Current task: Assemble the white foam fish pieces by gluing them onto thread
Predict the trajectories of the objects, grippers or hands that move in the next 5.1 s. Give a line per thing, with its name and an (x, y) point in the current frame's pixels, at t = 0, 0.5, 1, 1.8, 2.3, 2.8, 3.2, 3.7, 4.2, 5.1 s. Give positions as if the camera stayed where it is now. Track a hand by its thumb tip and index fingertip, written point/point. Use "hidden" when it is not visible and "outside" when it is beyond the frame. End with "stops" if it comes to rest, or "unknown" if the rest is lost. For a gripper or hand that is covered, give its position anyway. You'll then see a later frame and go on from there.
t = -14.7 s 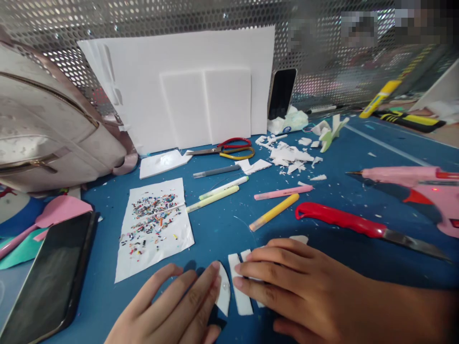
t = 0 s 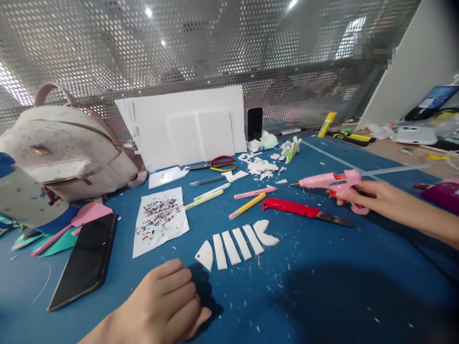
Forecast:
left hand: (208, 300)/(200, 315) (208, 299)/(200, 317) (210, 287)/(210, 283) (220, 272)/(209, 215) (210, 258)/(207, 214) (211, 260)/(209, 215) (211, 260)/(208, 216) (212, 259)/(209, 217) (211, 262)/(209, 219) (206, 260)/(208, 220)
right hand: (336, 188)/(338, 203) (356, 202)/(347, 191) unknown

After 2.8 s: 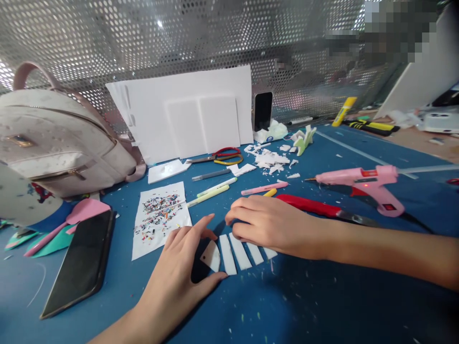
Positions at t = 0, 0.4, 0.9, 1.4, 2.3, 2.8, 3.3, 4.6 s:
left hand: (218, 266)/(216, 217) (218, 266)/(215, 218) (220, 266)/(216, 219) (219, 269)/(216, 221) (213, 267)/(215, 223) (212, 269)/(215, 226) (213, 268)/(217, 225) (230, 266)/(227, 215)
right hand: (241, 230)/(242, 236) (240, 230)/(240, 235) (243, 212)/(240, 219) (235, 217)/(239, 221) (242, 222)/(247, 228) (252, 229)/(252, 233) unknown

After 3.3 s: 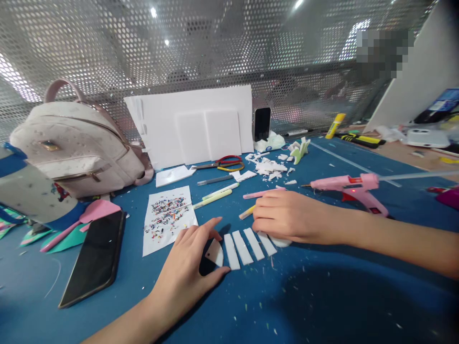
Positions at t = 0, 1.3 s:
left hand: (220, 261)/(224, 221) (234, 260)/(232, 213)

